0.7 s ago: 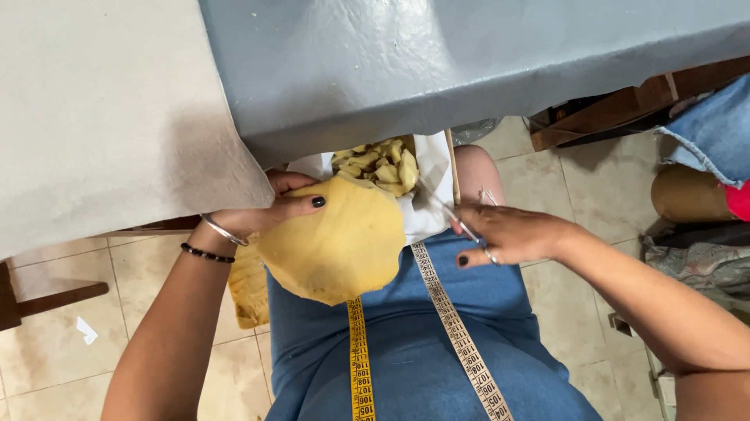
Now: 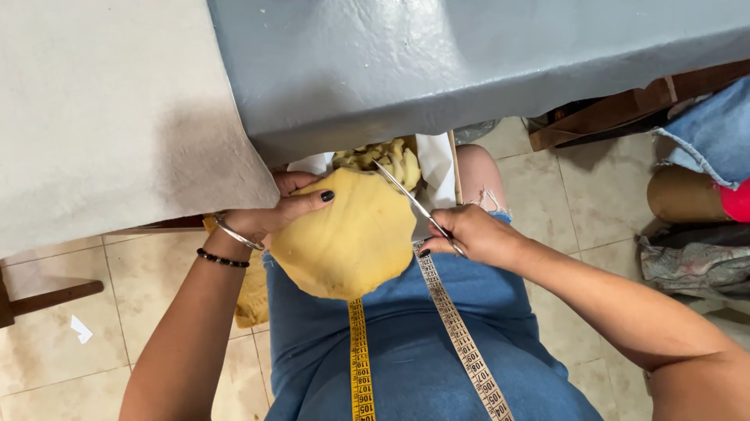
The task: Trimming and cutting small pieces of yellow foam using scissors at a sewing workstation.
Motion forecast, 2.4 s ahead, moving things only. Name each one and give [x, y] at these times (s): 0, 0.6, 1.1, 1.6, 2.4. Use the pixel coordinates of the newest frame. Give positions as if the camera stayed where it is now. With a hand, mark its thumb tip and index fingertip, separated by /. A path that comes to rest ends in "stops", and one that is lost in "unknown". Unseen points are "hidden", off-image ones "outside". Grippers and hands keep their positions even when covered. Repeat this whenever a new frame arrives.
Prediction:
metal scissors: [420, 208] [423, 227] [423, 225] [418, 213] [412, 225]
left hand: [340, 196]/[342, 190] [319, 217]/[322, 204] [319, 212]/[319, 201] [320, 209]/[321, 202] [318, 221]/[319, 215]
right hand: [423, 250]/[444, 240] [429, 281]/[435, 239] [435, 273]/[437, 241] [425, 257]/[443, 243] [417, 267]/[430, 252]

